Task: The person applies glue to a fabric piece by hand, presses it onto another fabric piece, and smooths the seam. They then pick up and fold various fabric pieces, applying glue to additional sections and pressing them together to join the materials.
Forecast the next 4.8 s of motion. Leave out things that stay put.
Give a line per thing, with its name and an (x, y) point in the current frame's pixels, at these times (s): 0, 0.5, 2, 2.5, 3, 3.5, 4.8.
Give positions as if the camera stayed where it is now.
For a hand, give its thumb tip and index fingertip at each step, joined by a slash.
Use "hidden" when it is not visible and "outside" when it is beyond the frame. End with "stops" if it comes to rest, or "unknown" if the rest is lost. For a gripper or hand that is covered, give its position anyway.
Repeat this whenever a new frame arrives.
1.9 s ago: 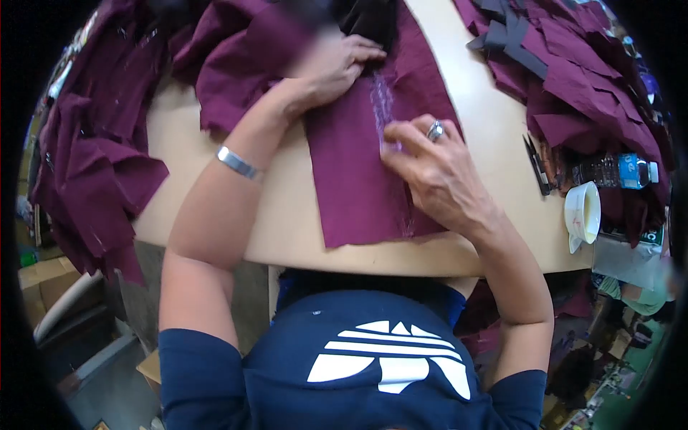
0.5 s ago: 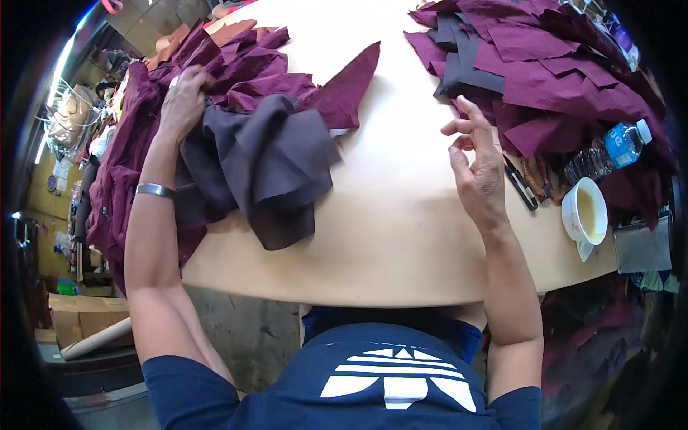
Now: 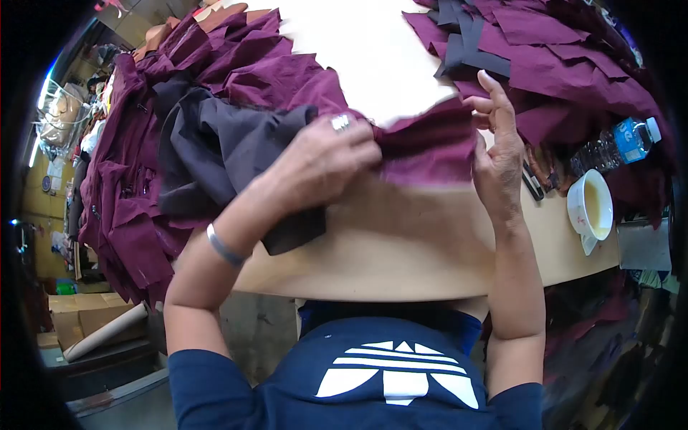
maroon garment with dark gray lining: (296, 134) (295, 144) (264, 148) (292, 132) (286, 124) (294, 135) (293, 135)
left hand: (350, 168)/(370, 153) (364, 142)/(366, 126) (307, 92)/(345, 84) (321, 140)/(331, 117) (308, 135)/(315, 116) (303, 176)/(305, 166) (345, 176)/(346, 159)
right hand: (472, 129)/(481, 71) (414, 165)/(413, 110) (364, 114)/(388, 59) (396, 100)/(388, 56) (388, 112)/(366, 70) (386, 110)/(361, 72) (387, 117)/(381, 64)

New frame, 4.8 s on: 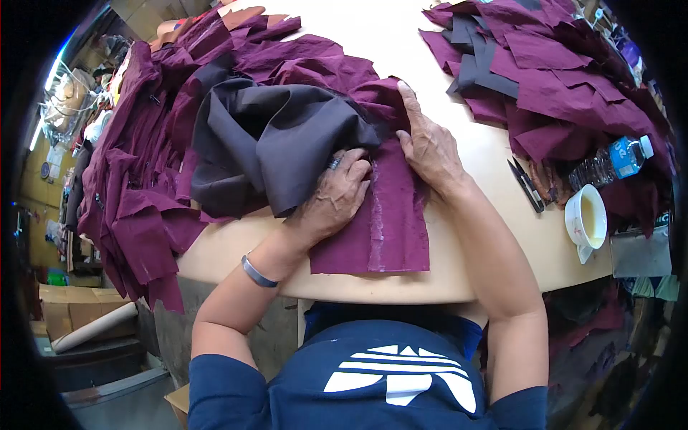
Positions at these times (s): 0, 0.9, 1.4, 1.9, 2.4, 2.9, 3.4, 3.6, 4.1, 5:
maroon garment with dark gray lining: (317, 140) (320, 132) (325, 138) (328, 144) (326, 138) (329, 148) (334, 152) (334, 155) stops
left hand: (365, 182)/(368, 166) (370, 177)/(368, 155) (371, 185)/(368, 159) (375, 223)/(383, 200) (378, 207)/(386, 187) (379, 241)/(392, 229) (383, 248)/(396, 237) (373, 255)/(395, 240) (375, 259)/(399, 243) (373, 240)/(393, 219)
right hand: (406, 130)/(406, 80) (412, 176)/(413, 118) (430, 176)/(431, 122) (422, 171)/(422, 120) (425, 149)/(438, 102) (440, 189)/(450, 137) (446, 222)/(458, 170) (450, 224)/(461, 177) (449, 225)/(455, 182) (438, 190)/(442, 140)

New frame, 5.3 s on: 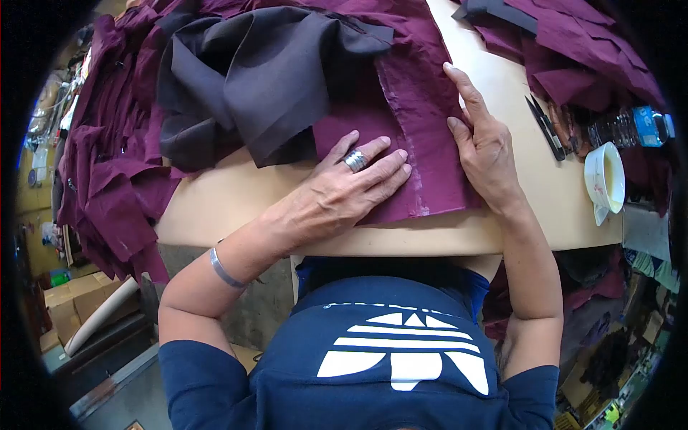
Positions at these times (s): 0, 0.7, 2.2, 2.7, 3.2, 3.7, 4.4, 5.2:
left hand: (370, 187)/(404, 169) (374, 147)/(393, 129) (369, 141)/(394, 123) (364, 137)/(388, 113) (377, 129)/(397, 117) (368, 118)/(392, 99) (372, 108)/(394, 96) (381, 80)/(396, 74)
right hand: (451, 119)/(451, 64) (449, 102)/(448, 46) (453, 104)/(466, 41) (456, 82)/(464, 25) (453, 89)/(454, 33) (451, 68)/(459, 18) (447, 69)/(454, 17) (409, 131)/(388, 105)

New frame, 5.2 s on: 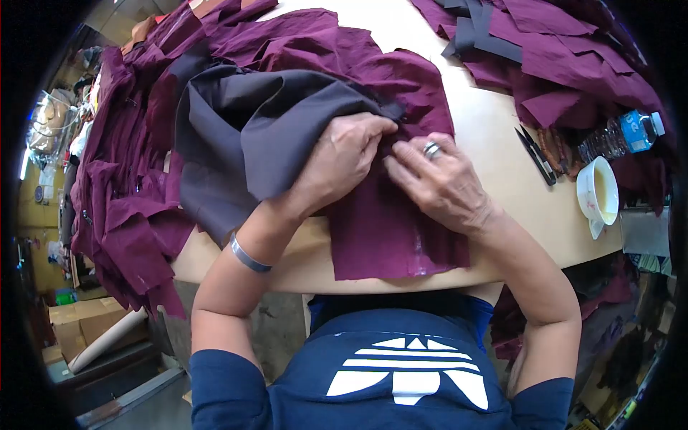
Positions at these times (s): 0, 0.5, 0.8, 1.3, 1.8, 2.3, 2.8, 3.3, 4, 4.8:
maroon garment with dark gray lining: (323, 127) (326, 125) (330, 121) (332, 119) (334, 117) (333, 116) (330, 116) (328, 115) (331, 115) (327, 122)
left hand: (379, 133)/(391, 127) (385, 80)/(374, 68) (396, 73)/(384, 66) (390, 72)/(377, 71) (389, 71)/(376, 69) (391, 72)/(377, 69) (390, 72)/(379, 69) (389, 71)/(385, 64) (374, 96)/(379, 88) (375, 101)/(383, 97)
right hand: (406, 179)/(386, 157) (398, 173)/(384, 150) (393, 169)/(382, 145) (399, 158)/(384, 135) (395, 155)/(379, 132) (391, 150)/(377, 126) (389, 145)/(382, 120) (389, 146)/(382, 119) (387, 148)/(381, 118) (423, 254)/(400, 229)

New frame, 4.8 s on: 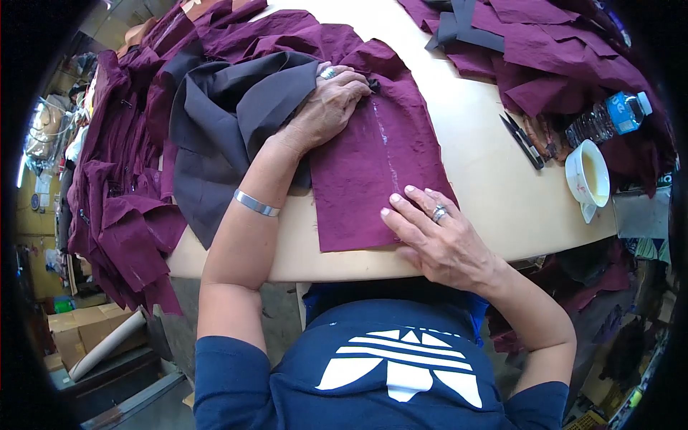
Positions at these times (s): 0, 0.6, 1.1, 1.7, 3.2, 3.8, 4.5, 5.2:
maroon garment with dark gray lining: (314, 113) (319, 123) (328, 130) (334, 135) (337, 134) (338, 117) (324, 130) (335, 109)
left hand: (361, 93)/(368, 89) (377, 146)/(379, 123) (355, 97)/(349, 97) (339, 109)/(355, 95) (385, 132)/(384, 133) (375, 169)/(383, 122) (319, 147)/(356, 119) (354, 106)/(378, 94)
right hand: (412, 238)/(387, 213) (469, 46)/(469, 26) (461, 65)/(460, 47) (461, 77)/(455, 61) (461, 77)/(454, 62) (538, 53)/(535, 31) (440, 153)/(444, 84) (434, 74)/(451, 30)

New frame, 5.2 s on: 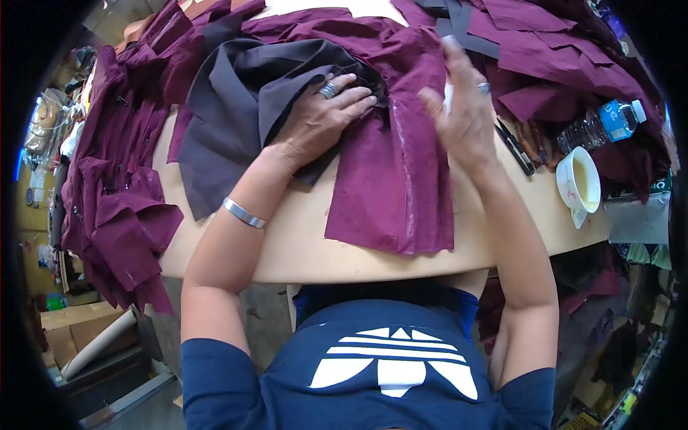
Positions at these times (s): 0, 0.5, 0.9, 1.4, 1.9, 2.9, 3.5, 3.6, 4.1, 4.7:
maroon garment with dark gray lining: (328, 113) (331, 116) (347, 110) (357, 112) (336, 110) (331, 111) (333, 113) stops
left hand: (347, 111)/(371, 99) (366, 103)/(354, 96) (351, 109)/(349, 98) (349, 107)/(347, 100) (354, 110)/(355, 97) (372, 83)/(372, 74) (381, 80)/(373, 72) stops
right hand: (427, 81)/(445, 38) (387, 182)/(387, 127) (561, 169)/(580, 145) (568, 210)/(581, 189) (549, 180)/(558, 167) (396, 136)/(389, 94) (399, 119)/(383, 96) (400, 120)/(384, 98) (408, 127)/(389, 117) (403, 152)/(383, 139)

